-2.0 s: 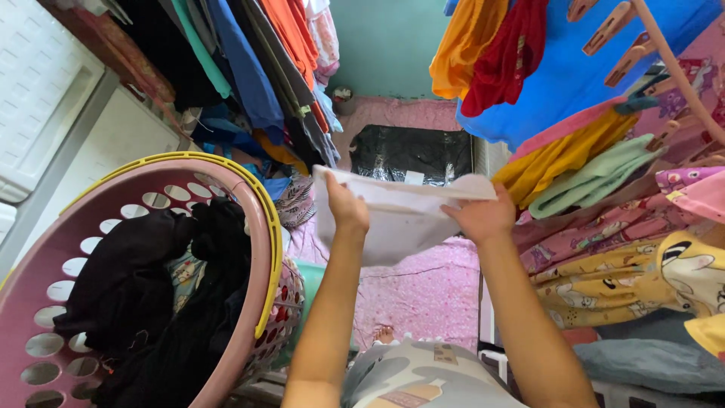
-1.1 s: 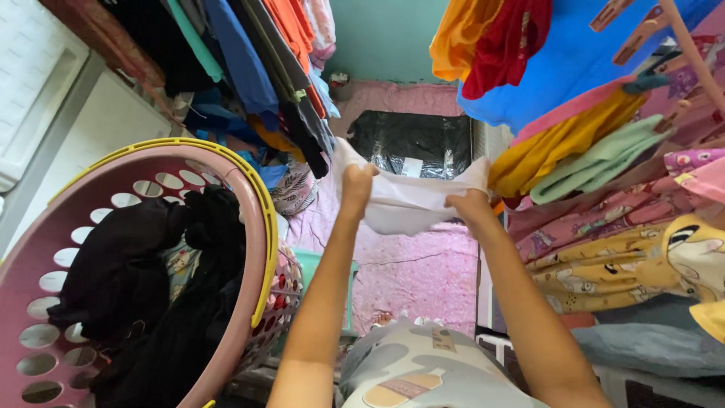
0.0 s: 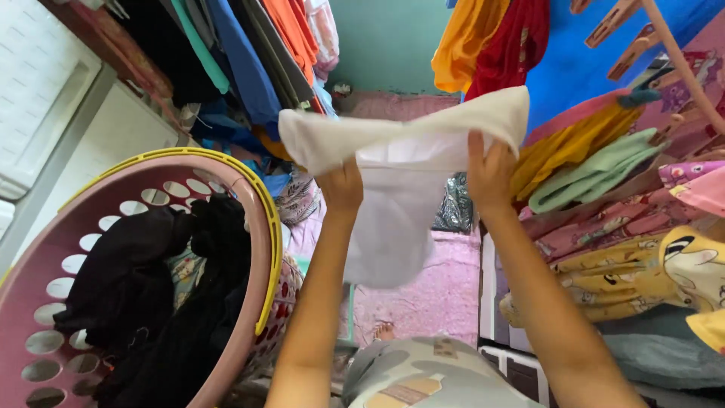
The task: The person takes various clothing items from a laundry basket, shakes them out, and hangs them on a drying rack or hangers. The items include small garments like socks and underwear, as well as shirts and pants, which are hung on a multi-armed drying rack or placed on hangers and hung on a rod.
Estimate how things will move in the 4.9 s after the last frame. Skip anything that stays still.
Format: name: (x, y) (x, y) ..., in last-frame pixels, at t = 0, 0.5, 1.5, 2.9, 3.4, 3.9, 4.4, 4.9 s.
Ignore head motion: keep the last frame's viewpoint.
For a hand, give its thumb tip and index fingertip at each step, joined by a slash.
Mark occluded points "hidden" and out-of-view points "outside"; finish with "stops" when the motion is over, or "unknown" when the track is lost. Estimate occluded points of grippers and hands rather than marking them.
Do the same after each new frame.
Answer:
white T-shirt: (397, 181) (401, 237) (420, 159) outside (389, 22) (344, 89) (341, 117) (395, 184)
tan plastic hanger: hidden hidden hidden outside outside outside (373, 28) (430, 100)
left hand: (360, 162)/(353, 176) (377, 186)/(357, 204) (416, 95)/(421, 102) outside outside (320, 36)/(331, 31) (340, 68)/(363, 51) (327, 85)/(369, 79)
right hand: (463, 123)/(475, 150) (442, 196)/(458, 192) (423, 113)/(432, 80) outside outside outside (385, 54)/(389, 48) (450, 130)/(453, 103)

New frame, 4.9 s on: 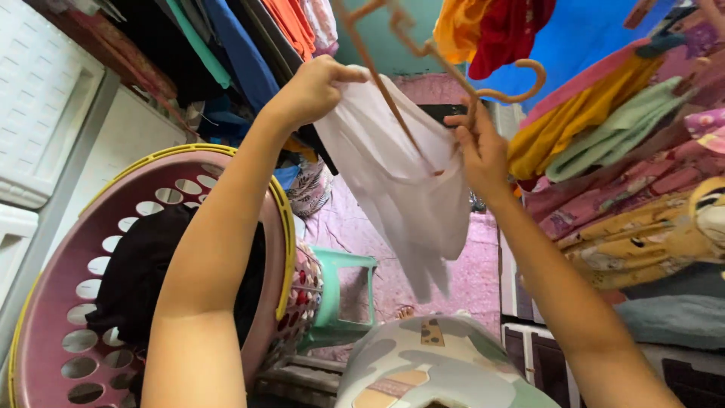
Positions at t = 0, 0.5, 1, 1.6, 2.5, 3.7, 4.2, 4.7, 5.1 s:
white T-shirt: (406, 187) (400, 168) (418, 176) (420, 197) (449, 172) (431, 174) (440, 165) (440, 171) (399, 165)
tan plastic hanger: (436, 96) (448, 124) (452, 114) (426, 133) (471, 108) (483, 108) (489, 105) (430, 109) (398, 96)
left hand: (326, 90)/(370, 78) (312, 119)/(340, 110) (323, 114)/(343, 119) (364, 122)/(375, 116) (377, 135)/(380, 140) (321, 116)/(319, 125) (299, 127)/(303, 132) (429, 105)/(432, 96) (397, 87)/(404, 75)
right hand: (460, 126)/(461, 97) (488, 127)/(477, 108) (509, 115)/(490, 92) (471, 136)/(441, 113) (495, 120)/(489, 100) (514, 112)/(509, 95) (516, 110)/(513, 92) (471, 120)/(465, 102) (507, 94)/(503, 95)

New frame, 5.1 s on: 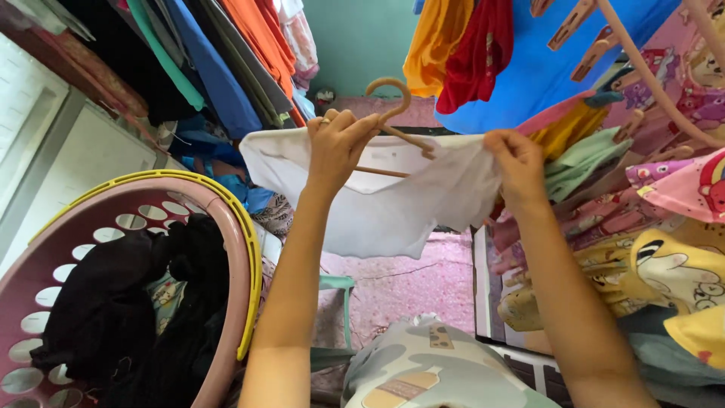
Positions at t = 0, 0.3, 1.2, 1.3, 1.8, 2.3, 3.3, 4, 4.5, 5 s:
white T-shirt: (379, 204) (372, 206) (378, 195) (373, 190) (394, 168) (363, 44) outside outside (227, 206) (227, 206)
tan plastic hanger: (379, 138) (356, 129) (351, 94) (349, 90) (363, 48) outside outside outside hidden hidden
left hand: (378, 130)/(385, 118) (352, 116)/(358, 103) (353, 75)/(355, 60) (352, 76)/(341, 53) (377, 79)/(378, 74) outside outside outside outside (284, 119)/(252, 112)
right hand: (484, 139)/(480, 139) (471, 176)/(481, 138) (422, 175)/(412, 154) (413, 163)/(407, 144) (375, 98)/(377, 93) outside outside outside outside (282, 107)/(287, 73)

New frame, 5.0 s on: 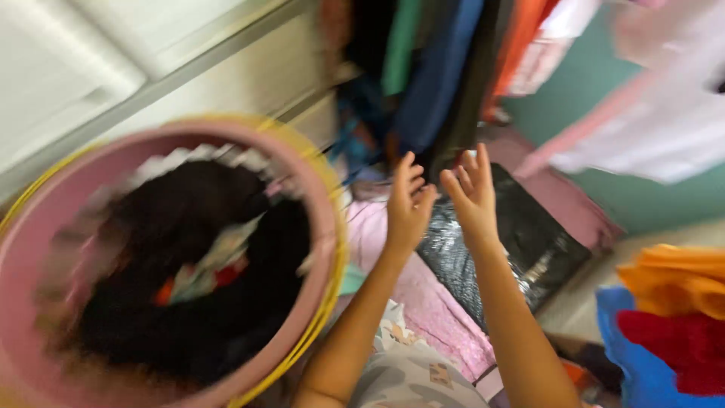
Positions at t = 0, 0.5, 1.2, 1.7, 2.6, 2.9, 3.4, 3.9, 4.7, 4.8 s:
light blue cartoon-print garment: (215, 261) (215, 261) (215, 261) (212, 255) (19, 332) (41, 272) (66, 214) (281, 204) (606, 288) (602, 307)
left hand: (434, 186)/(413, 152) outside/(299, 309) (78, 342)/(24, 297) (75, 340)/(48, 293) (131, 300)/(70, 233) (88, 188)/(117, 172) outside/(92, 105) (339, 83)/(364, 57) (603, 319)/(585, 289) (575, 318)/(561, 292)
right hand: (444, 172)/(482, 142) (277, 222)/(289, 175) (253, 230)/(261, 211) (255, 228)/(256, 215) outside (101, 278)/(59, 190) (221, 76)/(200, 70) (465, 31)/outside (660, 353)/outside (643, 344)/outside

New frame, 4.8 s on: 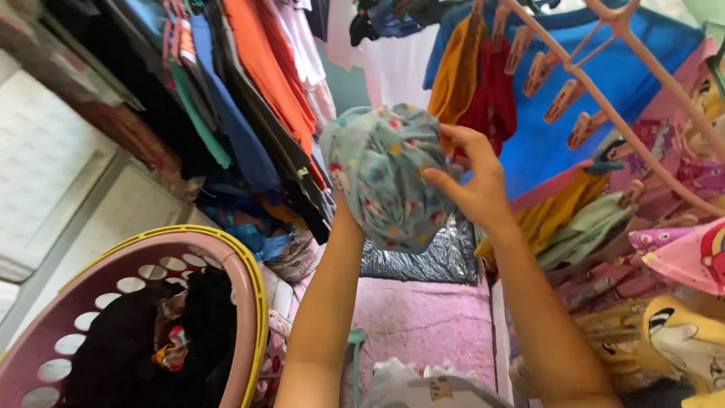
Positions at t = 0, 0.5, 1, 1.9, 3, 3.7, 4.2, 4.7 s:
light blue cartoon-print garment: (387, 172) (409, 216) (404, 236) (388, 240) (414, 240) (420, 236) (448, 244) (392, 198)
left hand: (417, 200)/(411, 198) (413, 208)/(407, 211) (381, 221)/(380, 227) (336, 186)/(333, 175) (385, 202)/(376, 216) (388, 202)/(399, 202) (427, 209)/(435, 205) (364, 179)/(367, 160)
right hand: (423, 172)/(441, 134) (471, 189)/(469, 157) (405, 203)/(415, 196) (453, 201)/(454, 208) (463, 226)/(458, 196) (467, 204)/(442, 188) (455, 188)/(423, 175) (456, 171)/(443, 154)

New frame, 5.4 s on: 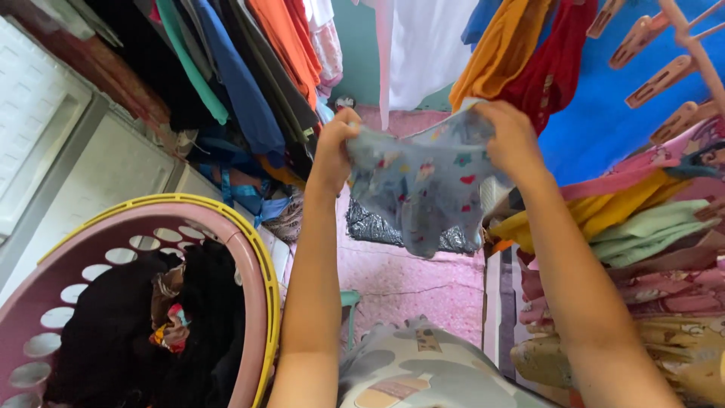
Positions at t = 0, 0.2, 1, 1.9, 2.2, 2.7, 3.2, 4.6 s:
light blue cartoon-print garment: (421, 179) (424, 177) (441, 140) (444, 126) (449, 115) (402, 134) (430, 134) (410, 195)
black plastic hanger: hidden hidden hidden hidden hidden outside outside (455, 155)
left hand: (360, 131)/(354, 134) (385, 143)/(366, 152) (389, 102)/(393, 105) (427, 2)/outside (428, 3)/outside (417, 20)/(431, 10) (415, 31)/(430, 20) (380, 140)/(403, 112)
right hand: (494, 133)/(473, 110) (487, 127)/(485, 91) (497, 34)/(489, 26) outside outside outside outside (466, 181)/(453, 179)

